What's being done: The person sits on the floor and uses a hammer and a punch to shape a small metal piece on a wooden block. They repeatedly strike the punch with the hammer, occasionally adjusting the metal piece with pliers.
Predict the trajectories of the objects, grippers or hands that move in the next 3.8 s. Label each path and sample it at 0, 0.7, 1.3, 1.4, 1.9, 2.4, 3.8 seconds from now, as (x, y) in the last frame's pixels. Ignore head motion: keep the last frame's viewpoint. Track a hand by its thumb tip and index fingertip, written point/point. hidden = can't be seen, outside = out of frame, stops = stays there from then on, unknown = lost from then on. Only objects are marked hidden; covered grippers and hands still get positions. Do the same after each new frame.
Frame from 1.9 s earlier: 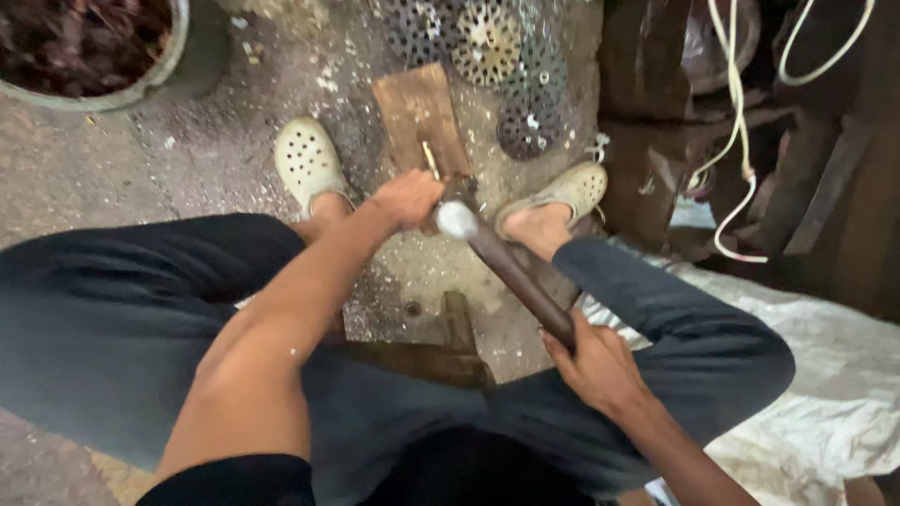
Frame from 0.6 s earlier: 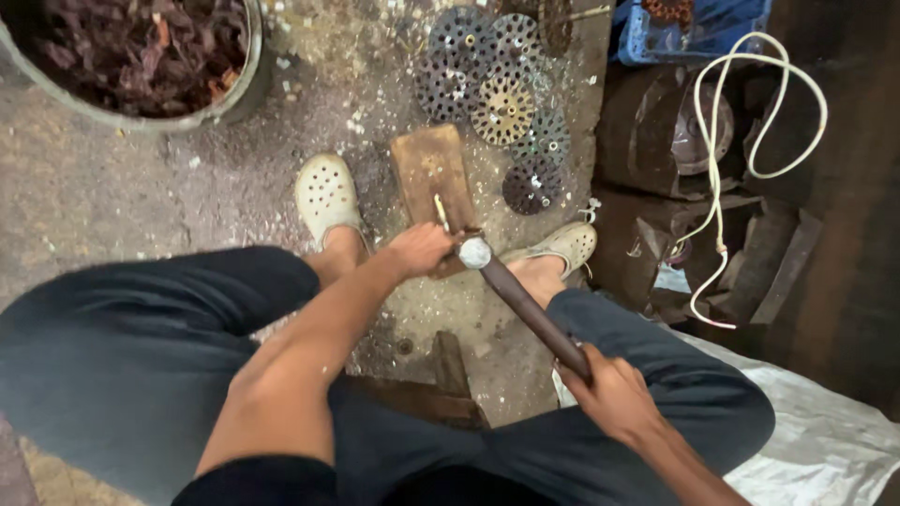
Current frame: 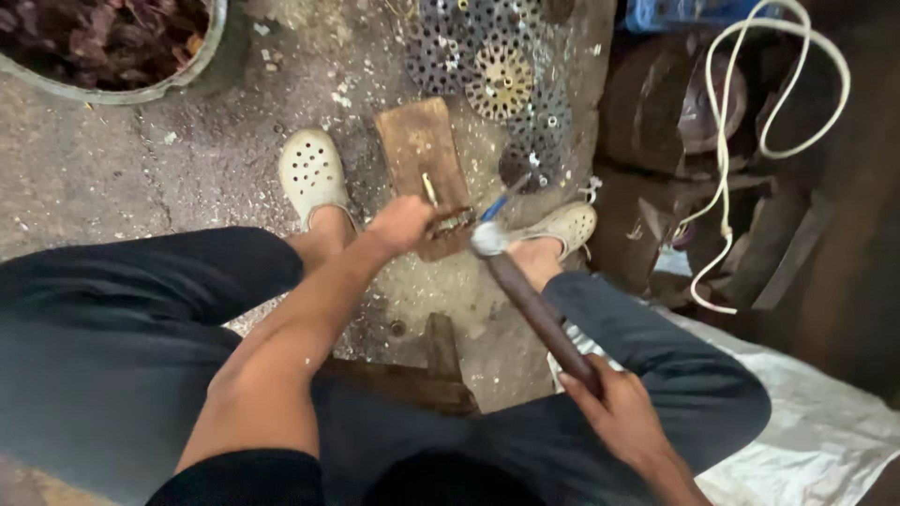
hammer with dark wooden handle: (534, 305) (580, 342) (570, 332) (569, 328) (597, 338) (576, 335) (541, 288)
blue-handled chisel: (503, 200) (516, 202) (493, 183) (499, 177) (499, 207) (456, 233) (447, 227)
left hand: (430, 235)/(447, 218) (478, 194)/(484, 180) (476, 187)/(470, 183) (483, 187)/(476, 184) (480, 208)/(486, 196) (464, 238)/(456, 225) (444, 236)/(439, 221)
right hand: (565, 380)/(580, 368) (585, 383)/(566, 400) (574, 373)/(558, 398) (577, 372)/(558, 392) (605, 364)/(583, 382) (591, 356)/(573, 375) (555, 378)/(555, 377)

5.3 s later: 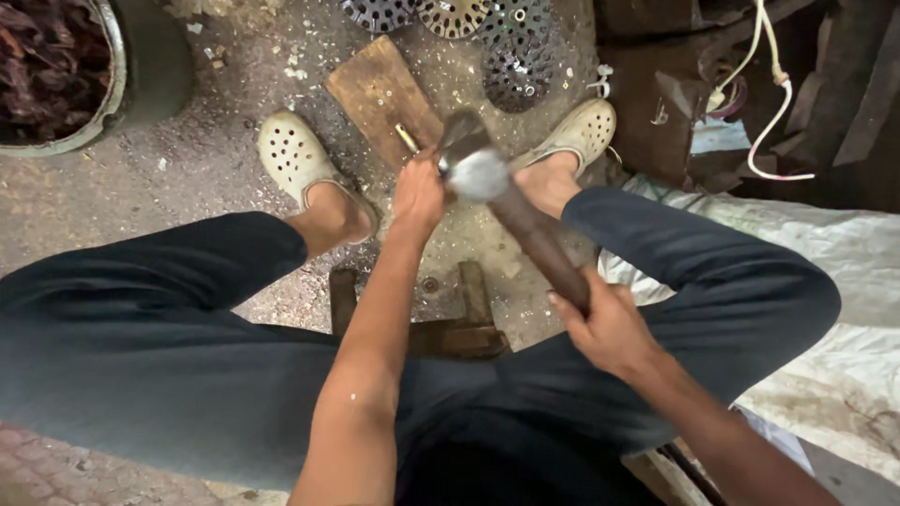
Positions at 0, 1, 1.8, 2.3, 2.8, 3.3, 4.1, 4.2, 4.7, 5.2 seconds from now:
hammer with dark wooden handle: (526, 228) (558, 231) (502, 204) (481, 202) (529, 225) (520, 220) (526, 188) (512, 195) (550, 213) (518, 227)
blue-handled chisel: (442, 167) (432, 167) (426, 158) (428, 157) (414, 113) (426, 163) (430, 161) (434, 165) (443, 161) (439, 159)
left hand: (454, 184)/(452, 164) (460, 164)/(442, 153) (438, 160)/(423, 160) (443, 160)/(426, 157) (433, 122)/(423, 105) (434, 177)/(421, 154) (421, 180)/(431, 152) (415, 181)/(432, 147) (425, 188)/(441, 149) (436, 186)/(446, 153)
right hand: (552, 296)/(570, 285) (571, 295)/(568, 309) (510, 253)/(514, 275) (498, 267)/(508, 268) (527, 256)/(532, 279) (521, 248)/(523, 272) (552, 263)/(554, 264) (557, 274)/(565, 270) (581, 296)/(587, 279) (562, 290)/(579, 265)

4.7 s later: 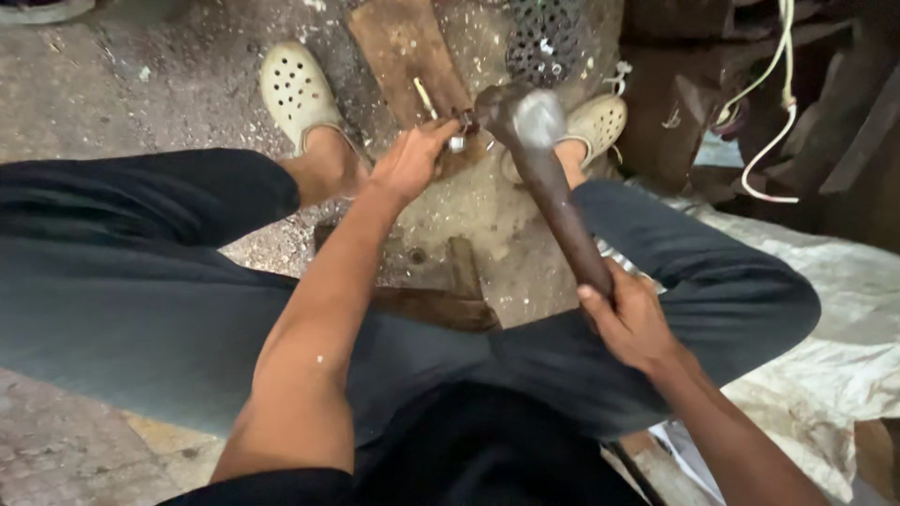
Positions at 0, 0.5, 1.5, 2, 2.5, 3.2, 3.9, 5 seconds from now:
hammer with dark wooden handle: (557, 204) (523, 216) (567, 212) (565, 235) (553, 226) (552, 227) (548, 226) (541, 223)
blue-handled chisel: (454, 141) (451, 138) (445, 132) (422, 111) (435, 123) (422, 83) (421, 126) (459, 126)
left hand: (433, 165)/(454, 129) (444, 165)/(458, 134) (458, 146)/(445, 123) (435, 116)/(421, 102) (445, 128)/(428, 110) (434, 84)/(410, 79) (426, 138)/(414, 121) (426, 143)/(441, 143)
right hand: (578, 288)/(584, 275) (558, 282)/(577, 261) (585, 285)/(582, 300) (583, 276)/(571, 297) (575, 273)/(564, 296) (576, 275)/(566, 297) (574, 274)/(566, 297) (567, 274)/(563, 297)

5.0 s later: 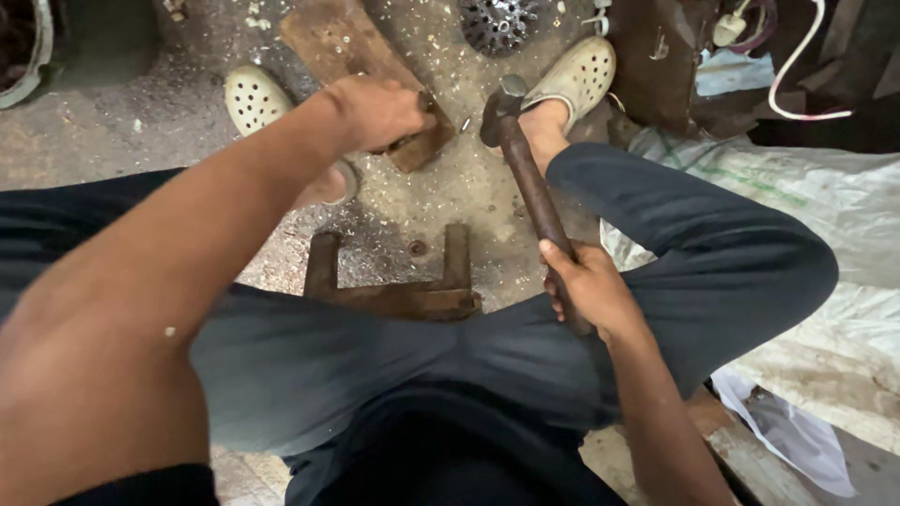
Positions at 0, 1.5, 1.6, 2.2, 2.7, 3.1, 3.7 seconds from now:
hammer with dark wooden handle: (534, 194) (520, 187) (518, 185) (508, 63) (471, 68) stops
blue-handled chisel: (425, 104) (358, 102) (352, 101) (366, 122) (355, 103) (383, 125) (391, 154)
metal motor stator with shaft and copper windings: (412, 124) (411, 105) (411, 105) (411, 105) (411, 105) (415, 117) (417, 120)
left hand: (393, 127)/(411, 125) (359, 112)/(359, 90) (361, 107)/(354, 82) (365, 136)/(356, 116) (364, 96)/(343, 103) (393, 113)/(383, 119) (403, 135)/(399, 140)
right hand: (545, 246)/(547, 270) (520, 225)/(533, 251) (520, 220)/(534, 248) (511, 115)/(530, 101) (441, 147)/(429, 121) (420, 155)/(410, 127) (409, 152)/(414, 131)

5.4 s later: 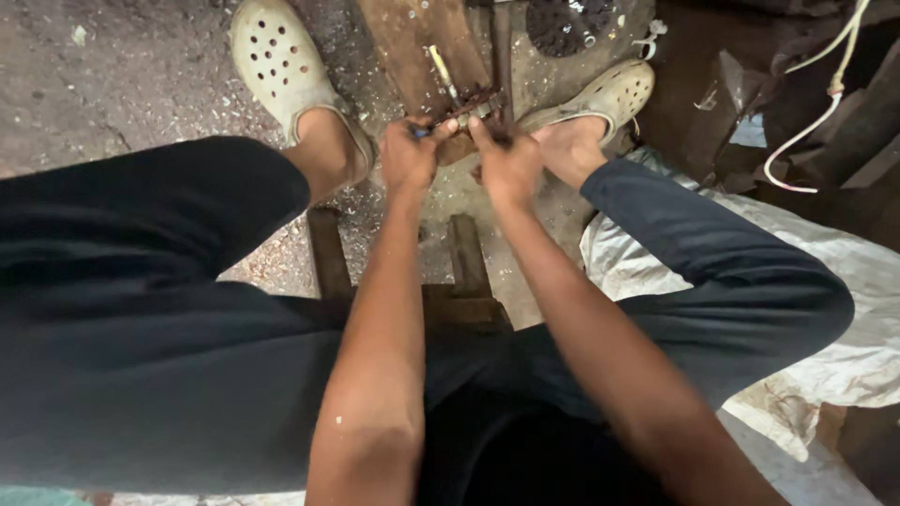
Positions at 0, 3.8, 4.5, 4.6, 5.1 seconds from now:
blue-handled chisel: (423, 132) (542, 162) (506, 169) (494, 160) (491, 159)
metal motor stator with shaft and copper windings: (470, 112) hidden (458, 94) stops
left hand: (453, 126)/(425, 126) (569, 186)/(564, 161) (426, 126)/(420, 95) (420, 126)/(419, 96) (417, 127)/(417, 107)
right hand: (475, 124)/(485, 135) (517, 175)/(532, 143) (512, 181)/(509, 162) (509, 181)/(498, 161) (506, 176)/(494, 152)

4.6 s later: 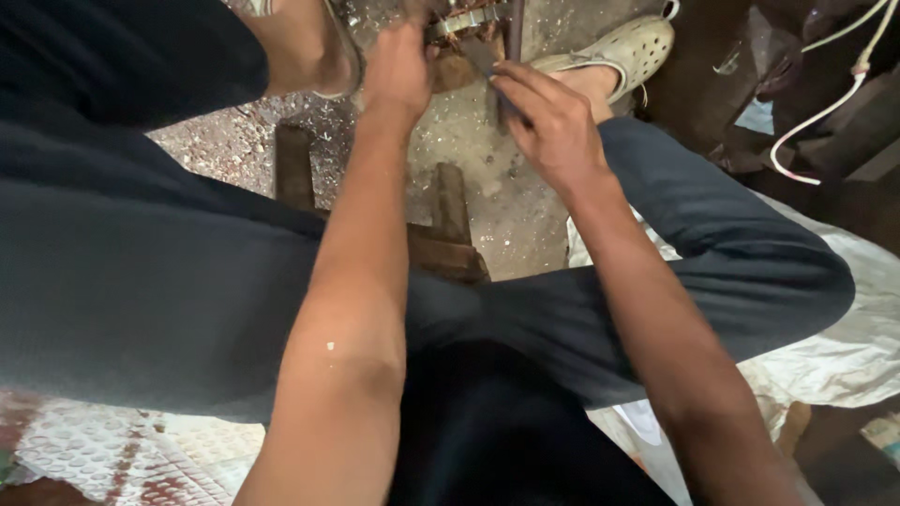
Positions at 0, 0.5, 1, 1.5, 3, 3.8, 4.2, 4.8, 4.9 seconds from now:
blue-handled chisel: (495, 80) (492, 82) (506, 79) (511, 62) (516, 47) (681, 75) (797, 195) (812, 188) (802, 188)
metal motor stator with shaft and copper windings: (465, 22) (459, 26) (465, 29) (468, 24) (467, 26) (486, 16) outside outside outside
left hand: (419, 53)/(422, 19) (415, 54)/(418, 31) (431, 78)/(435, 14) (426, 75)/(432, 15) (426, 82)/(425, 6) (451, 2)/outside outside (457, 6)/outside (452, 12)/outside
right hand: (509, 110)/(500, 80) (506, 106)/(496, 71) (508, 82)/(505, 52) (520, 78)/(513, 44) (521, 58)/(529, 42) (663, 85)/(677, 75) (791, 202)/(806, 186) (806, 196)/(821, 177) (795, 197)/(811, 178)

